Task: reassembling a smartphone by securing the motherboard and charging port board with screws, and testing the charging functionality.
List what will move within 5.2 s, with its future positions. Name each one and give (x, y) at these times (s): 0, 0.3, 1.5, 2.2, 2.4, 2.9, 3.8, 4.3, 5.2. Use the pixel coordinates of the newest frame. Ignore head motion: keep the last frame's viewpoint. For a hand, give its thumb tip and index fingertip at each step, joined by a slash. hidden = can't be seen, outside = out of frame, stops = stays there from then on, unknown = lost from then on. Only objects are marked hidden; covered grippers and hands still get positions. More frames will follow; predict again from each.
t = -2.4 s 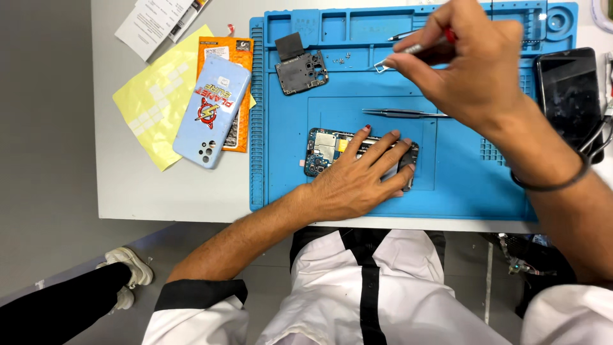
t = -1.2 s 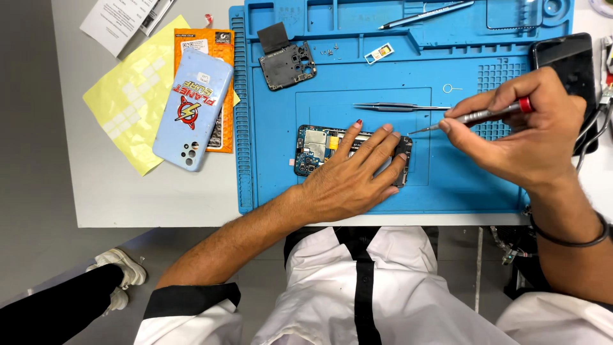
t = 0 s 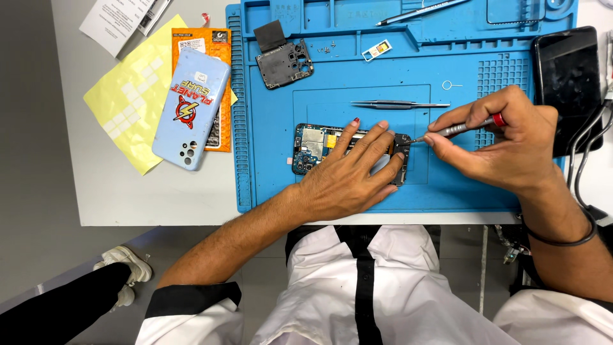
silver screwdriver with red cap: (458, 128) (452, 135) (418, 130) (401, 142) (401, 141) (376, 20) (455, 98) (453, 182) (451, 181)
left hand: (396, 187)/(399, 154) (396, 187)/(398, 155) (398, 190)/(393, 149) (399, 189)/(395, 147) (398, 190)/(396, 146) (347, 186)/(338, 148) (350, 184)/(338, 155) stops
right hand: (424, 133)/(474, 120) (425, 133)/(469, 130) (401, 150)/(422, 117) (405, 155)/(420, 135) (406, 150)/(424, 136) (352, 30)/(378, 9) (420, 99)/(481, 81) (429, 193)/(473, 181) (428, 191)/(470, 181)

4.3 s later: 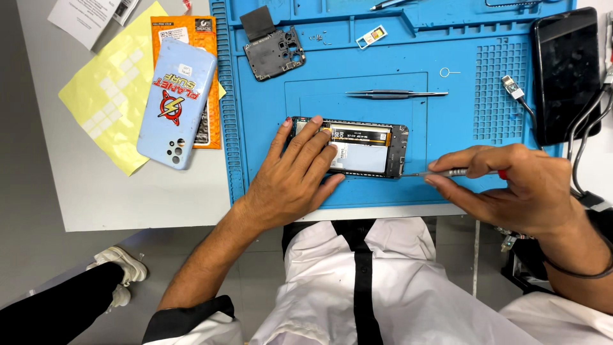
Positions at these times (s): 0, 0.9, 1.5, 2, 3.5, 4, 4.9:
opened smartphone: (347, 147) (347, 147) (347, 147) (347, 147) (347, 147) (352, 144) (364, 109)
silver screwdriver with red cap: (454, 172) (452, 171) (429, 183) hidden (415, 174) (485, 127) (462, 149)
left hand: (346, 175)/(334, 149) (347, 176)/(334, 150) (346, 175)/(335, 147) (344, 174)/(333, 147) (345, 174)/(336, 147) (345, 172)/(355, 122) (350, 83)/(355, 70)
right hand: (429, 184)/(475, 171) (428, 182)/(471, 171) (404, 202)/(453, 196) (399, 186)/(448, 191) (420, 194)/(440, 172) (476, 127)/(507, 145) (419, 111)/(430, 87)

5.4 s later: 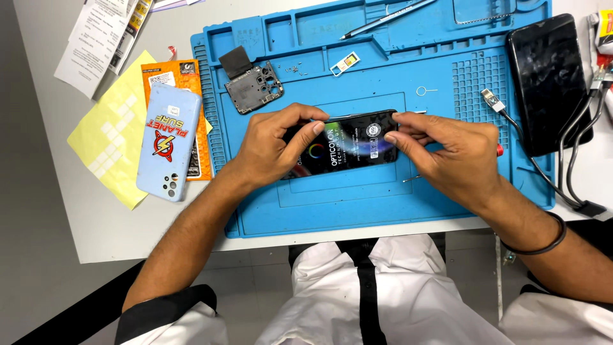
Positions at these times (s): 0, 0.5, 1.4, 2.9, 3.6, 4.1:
opened smartphone: (340, 145) (341, 145) (344, 181) (340, 194) (335, 199) (332, 201)
black multi-head charging cable: (560, 171) (560, 171) (580, 182) (560, 181) (553, 182) (550, 184)
left hand: (320, 127)/(325, 117) (324, 130)/(328, 119) (330, 189)/(325, 179) (323, 201)/(325, 205) (324, 214)/(326, 213) (320, 225)/(324, 216)
right hand: (389, 134)/(398, 116) (386, 139)/(392, 135) (422, 182)/(426, 170) (413, 195)/(412, 202) (416, 211)/(412, 216) (410, 211)/(412, 219)

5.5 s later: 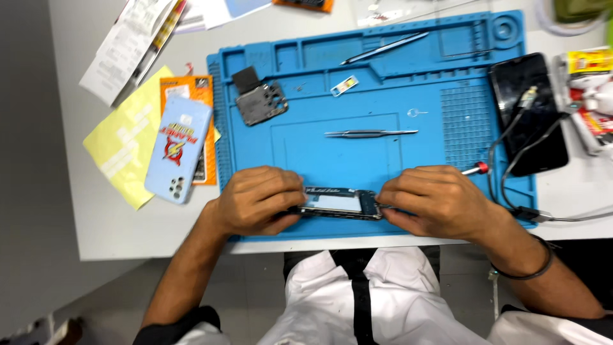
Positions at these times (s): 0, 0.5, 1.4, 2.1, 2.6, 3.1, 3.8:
opened smartphone: (321, 202) (307, 212) (332, 174) (328, 168) stops
black multi-head charging cable: (500, 201) (480, 199) (485, 168) (484, 168) (481, 167) stops
left hand: (304, 211)/(305, 201) (273, 225)/(280, 202) (307, 182)/(296, 161) (298, 167)/(293, 145) (294, 162)/(291, 141) (288, 158)/(291, 140) (287, 161)/(291, 142)
right hand: (382, 205)/(378, 203) (376, 213)/(377, 207) (385, 185)/(391, 167) (384, 181)/(383, 142) stops

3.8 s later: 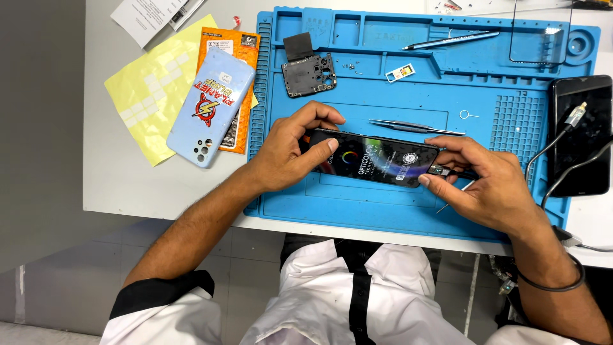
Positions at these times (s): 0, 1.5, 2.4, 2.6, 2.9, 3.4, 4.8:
opened smartphone: (374, 158) (374, 177) (372, 177) stops
silver screwdriver with red cap: (467, 187) (467, 187) (467, 187) (467, 187) (477, 182) (551, 137) (394, 41)
black multi-head charging cable: (532, 182) (488, 187) stops
left hand: (333, 143)/(340, 124) (348, 176)/(346, 165) (348, 198)/(359, 174) (354, 203)/(364, 171) (349, 200)/(366, 176) (348, 198)/(369, 168) (347, 198)/(366, 168)
right hand: (424, 181)/(429, 140) (452, 234)/(463, 233) (410, 216)/(424, 161) (506, 174)/(493, 167) (485, 167)/(496, 165) (543, 123)/(608, 89) (376, 36)/(415, 17)

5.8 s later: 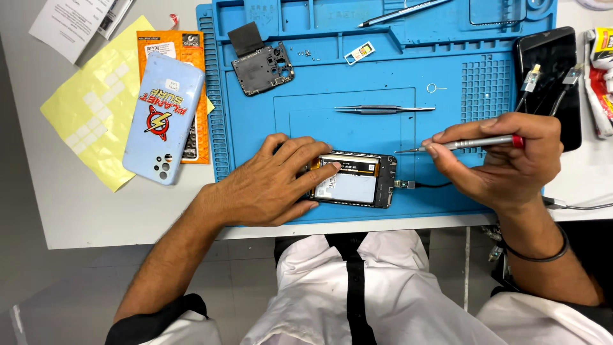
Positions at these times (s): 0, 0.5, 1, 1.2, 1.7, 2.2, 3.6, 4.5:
opened smartphone: (337, 176) (330, 154) (323, 165) (327, 174) (334, 179) (328, 160) (323, 158) (320, 157)
silver screwdriver with red cap: (462, 145) (470, 136) (457, 129) (451, 114) (437, 126) (461, 116) (422, 110) (413, 162)
left hand: (318, 203)/(334, 166) (310, 180)/(324, 144) (305, 188)/(320, 158) (302, 182)/(322, 174) (305, 190)/(307, 189) (307, 184)/(323, 150) (364, 201)/(361, 161) (357, 182)/(355, 174)
right hand: (426, 141)/(485, 125) (429, 129)/(500, 119) (422, 123)/(482, 113) (421, 120)/(465, 99) (423, 131)/(437, 121) (438, 113)/(463, 114) (399, 113)/(434, 76) (386, 171)/(425, 138)

